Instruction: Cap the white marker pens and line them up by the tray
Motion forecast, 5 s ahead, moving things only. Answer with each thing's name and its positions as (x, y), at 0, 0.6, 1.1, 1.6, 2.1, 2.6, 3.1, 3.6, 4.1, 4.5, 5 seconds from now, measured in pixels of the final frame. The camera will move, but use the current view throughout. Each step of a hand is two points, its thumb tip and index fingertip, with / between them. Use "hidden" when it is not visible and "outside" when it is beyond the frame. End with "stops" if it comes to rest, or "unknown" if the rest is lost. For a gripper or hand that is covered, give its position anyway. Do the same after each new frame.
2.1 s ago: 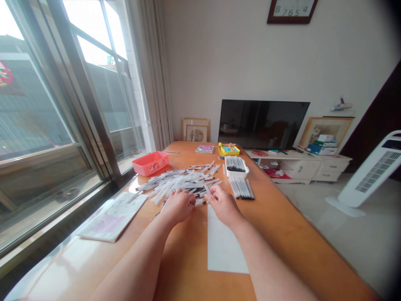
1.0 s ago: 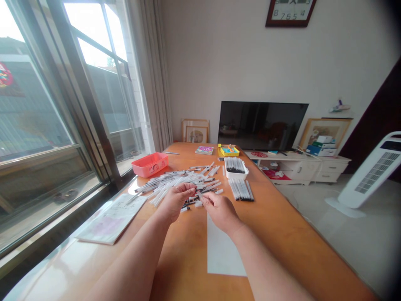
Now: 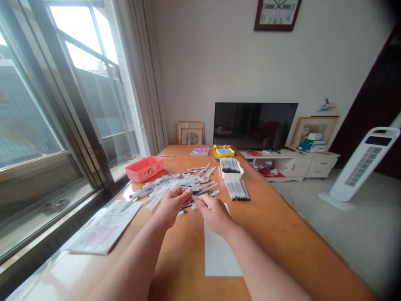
white marker pen: (194, 198) (195, 197) (195, 198) (196, 201) (203, 210) (202, 215) (207, 209) (219, 194) stops
left hand: (193, 189)/(189, 198) (192, 190)/(194, 193) (191, 188)/(193, 191) (192, 189)/(193, 194) (192, 189)/(194, 193) (192, 191)/(193, 193) (191, 189)/(196, 190) (191, 208)/(195, 208) (194, 205)/(196, 207) (196, 207)/(194, 207) (191, 200)/(193, 205)
right hand: (196, 201)/(195, 206) (197, 200)/(195, 206) (197, 199)/(196, 208) (197, 199)/(197, 209) (198, 194)/(194, 206) (197, 198)/(193, 206) (204, 193)/(199, 200) (219, 183)/(219, 189) stops

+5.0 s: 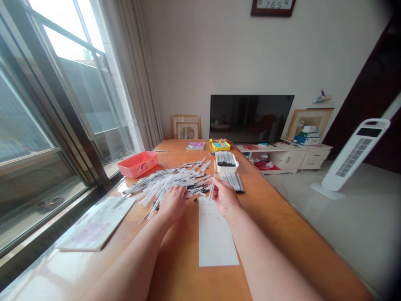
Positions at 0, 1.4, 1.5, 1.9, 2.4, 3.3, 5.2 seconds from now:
white marker pen: (212, 188) (199, 198) (200, 197) (201, 188) (198, 187) (183, 192) (234, 180)
left hand: (185, 195)/(187, 199) (188, 192)/(187, 193) (189, 192)/(188, 193) (191, 190)/(191, 192) (189, 191)/(190, 193) (179, 180)/(179, 182) (168, 178)/(166, 177)
right hand: (212, 177)/(213, 183) (201, 190)/(203, 192) (203, 188)/(204, 190) (213, 177)/(214, 182) (208, 178)/(210, 183) (186, 200)/(183, 194) (228, 180)/(229, 184)

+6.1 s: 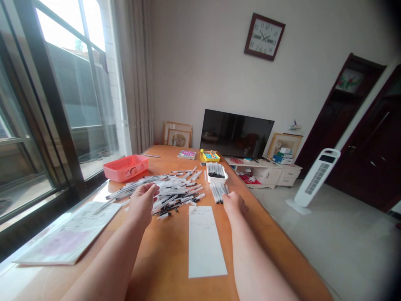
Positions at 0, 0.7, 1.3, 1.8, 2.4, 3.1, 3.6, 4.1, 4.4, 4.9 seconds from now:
left hand: (159, 184)/(157, 186) (158, 193)/(157, 190) (165, 213)/(170, 211) (166, 209)/(170, 211) (172, 209)/(174, 210) (171, 207)/(174, 210) (174, 206)/(174, 209) (181, 198)/(181, 200) (176, 196)/(178, 195) (158, 196)/(162, 194)
right hand: (225, 193)/(227, 198) (223, 191)/(220, 195) (198, 203)/(197, 204) (195, 206)/(193, 206) (195, 203)/(193, 206) (193, 204)/(193, 207) (193, 204)/(192, 207) (190, 195)/(187, 199) (208, 188)/(205, 192) (216, 190)/(213, 193)

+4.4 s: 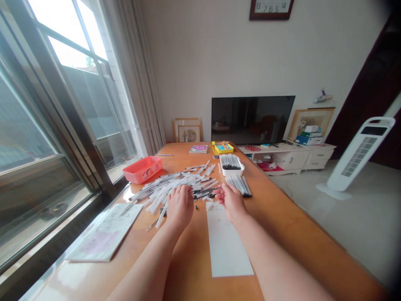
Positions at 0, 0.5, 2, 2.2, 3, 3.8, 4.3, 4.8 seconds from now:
thin pen refill: (214, 191) (220, 190) hidden (225, 188) (221, 189) stops
left hand: (190, 194)/(192, 193) (173, 195)/(177, 192) (193, 203)/(197, 202) (193, 203)/(196, 202) (188, 202)/(192, 201) (174, 206)/(175, 203) (173, 206)/(174, 204) (175, 184)/(172, 185)
right hand: (222, 183)/(220, 188) (231, 184)/(229, 188) unknown

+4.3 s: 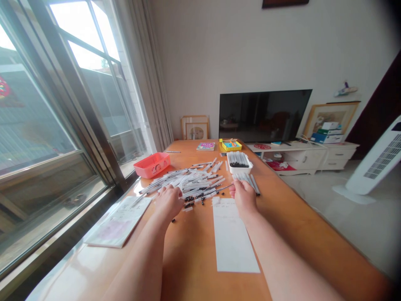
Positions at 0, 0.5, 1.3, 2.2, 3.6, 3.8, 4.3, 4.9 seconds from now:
thin pen refill: (224, 187) (225, 187) (219, 185) (213, 188) hidden hidden hidden hidden
white marker pen barrel: hidden (164, 183) (201, 193) (202, 194) (179, 203) stops
left hand: (179, 200)/(181, 198) (182, 178)/(179, 180) (205, 195)/(205, 197) (208, 200)/(207, 201) (186, 185)/(186, 180) stops
right hand: (234, 178)/(233, 185) (236, 178)/(233, 183) (235, 174)/(230, 177) (222, 180)/(220, 180) (214, 199)/(210, 199) (219, 197)/(215, 195) (228, 193)/(223, 189) (227, 196)/(222, 193)

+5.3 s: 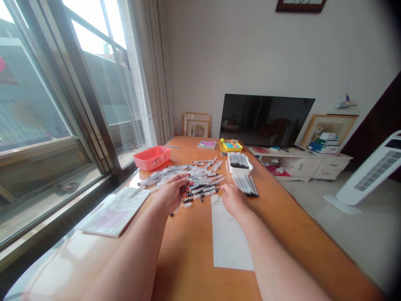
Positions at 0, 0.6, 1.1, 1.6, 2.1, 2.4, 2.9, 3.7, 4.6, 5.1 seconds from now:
white marker pen barrel: (180, 198) (182, 198) (185, 199) (205, 190) (207, 192) (208, 192) (208, 193) (209, 194) (209, 189) (211, 190)
left hand: (189, 180)/(189, 176) (191, 181)/(191, 177) (197, 183)/(197, 179) (209, 192)/(206, 191) (211, 193)/(207, 194) (211, 194)/(208, 195) (212, 195)/(208, 196) (217, 200)/(212, 199) (215, 199)/(212, 190) (210, 198)/(208, 205)
right hand: (227, 195)/(220, 190) (226, 198)/(221, 196) (226, 200)/(223, 200) (219, 186)/(219, 184) (216, 187)/(215, 187) (215, 189)/(214, 188) (214, 190)/(214, 190) (212, 188)/(217, 201) (213, 186)/(216, 200) (214, 185)/(219, 198)

